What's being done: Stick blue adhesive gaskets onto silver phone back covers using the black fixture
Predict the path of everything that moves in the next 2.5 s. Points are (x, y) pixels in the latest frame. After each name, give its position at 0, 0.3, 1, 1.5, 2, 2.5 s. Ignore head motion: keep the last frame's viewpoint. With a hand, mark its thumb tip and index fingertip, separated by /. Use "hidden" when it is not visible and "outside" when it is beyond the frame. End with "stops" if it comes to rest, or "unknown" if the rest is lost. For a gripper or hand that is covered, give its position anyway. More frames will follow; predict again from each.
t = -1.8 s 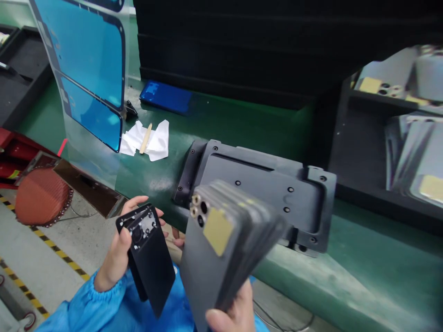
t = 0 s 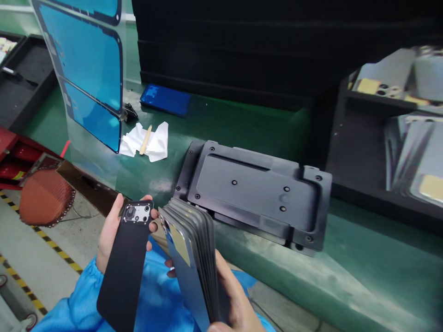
left hand: (126, 199)/(147, 198) (127, 198)/(147, 197) (129, 198)/(146, 198) (131, 197)/(147, 201) (130, 197)/(144, 208) (129, 199)/(136, 218)
right hand: outside/(184, 243) (210, 323)/(181, 240) (210, 324)/(179, 242) (211, 319)/(181, 240) (204, 316)/(179, 239) (204, 312)/(181, 238)

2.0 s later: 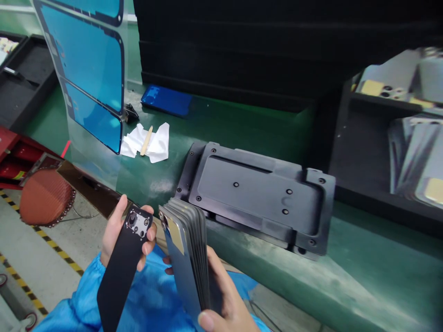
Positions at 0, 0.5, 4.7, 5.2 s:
black phone back cover: (124, 266) (116, 266) (396, 253) (396, 253)
clear sheet of blue gaskets: (89, 83) (89, 83) hidden (94, 100)
blue adhesive gasket: hidden hidden (125, 179) (318, 175)
left hand: (130, 198)/(145, 210) (129, 200)/(136, 221) unknown
right hand: (205, 322)/(179, 241) (204, 317)/(181, 240) (128, 190)/(75, 170) (309, 169)/(381, 152)

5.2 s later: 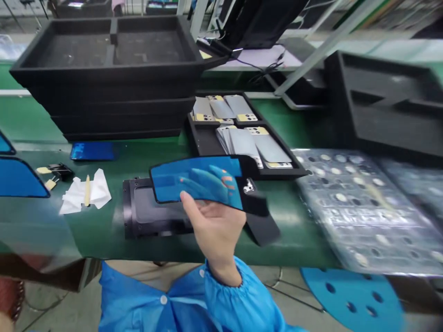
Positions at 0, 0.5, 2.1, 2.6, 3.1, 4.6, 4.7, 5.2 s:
blue adhesive gasket: (203, 183) (175, 201) (160, 206) (160, 206) (160, 206) hidden hidden hidden
silver phone back cover: hidden hidden (225, 254) (206, 297) (184, 217) (175, 201) stops

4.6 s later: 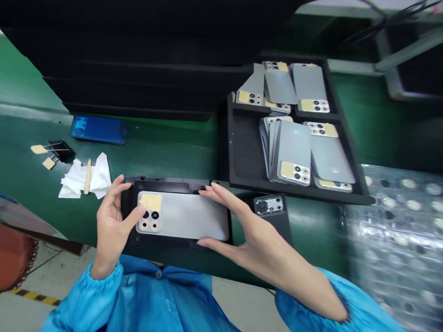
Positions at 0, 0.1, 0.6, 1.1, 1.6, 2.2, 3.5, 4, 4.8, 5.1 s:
blue adhesive gasket: hidden hidden hidden hidden hidden hidden hidden hidden (139, 283) (155, 302)
silver phone back cover: (183, 215) (183, 215) (181, 216) (180, 216) (180, 215) (177, 213) (177, 212) (173, 210) (131, 329) outside
left hand: (144, 204)/(131, 188) (144, 204)/(131, 187) (144, 205)/(132, 189) (146, 209)/(136, 189) (144, 209)/(138, 193) (144, 206)/(137, 192) (145, 209)/(135, 194) (133, 232)/(124, 221) (96, 305)/(139, 277) (125, 317)/(146, 311)
right hand: (203, 231)/(210, 182) (203, 230)/(210, 181) (204, 230)/(206, 183) (203, 229)/(204, 185) (201, 228)/(194, 189) (192, 254)/(195, 207) (194, 215)/(193, 193) (194, 203)/(188, 192) outside outside

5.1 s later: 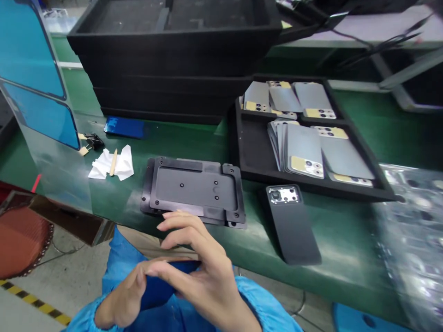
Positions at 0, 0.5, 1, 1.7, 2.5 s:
blue adhesive gasket: (165, 281) (130, 261) (100, 248) (140, 223) (122, 231)
silver phone back cover: (165, 275) (130, 261) (100, 248) (140, 223) (122, 231)
left hand: (139, 268)/(158, 271) (90, 247)/(148, 243) (48, 235)/(108, 230) (132, 242)/(114, 274) (91, 211)/(146, 214)
right hand: (147, 254)/(163, 248) (166, 245)/(165, 260) (148, 282)/(154, 301) (170, 260)/(176, 284) (150, 264)/(145, 294)

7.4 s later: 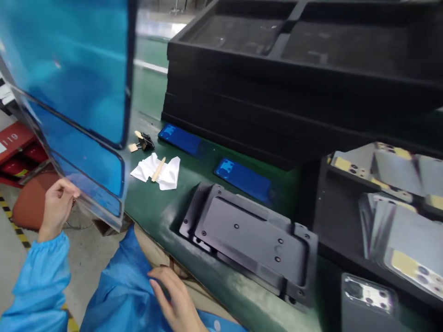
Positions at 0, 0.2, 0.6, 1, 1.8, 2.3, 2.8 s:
clear sheet of blue gaskets: (76, 115) (99, 125) (140, 129) (161, 136) (150, 124) (162, 110) (162, 110)
blue adhesive gasket: hidden hidden (109, 216) (108, 214) (114, 237) (231, 240) (287, 232)
left hand: (71, 185)/(70, 194) (81, 201)/(82, 207) (91, 216)/(91, 222) (92, 225)/(96, 224) (98, 239)/(105, 245) (87, 193)/(75, 179) (183, 233)/(196, 231)
right hand: (153, 282)/(146, 280) (146, 271)/(140, 271) (120, 242)/(127, 227) (121, 216)/(130, 210) (119, 253)/(106, 225) (227, 231)/(255, 223) (283, 235)/(430, 242)

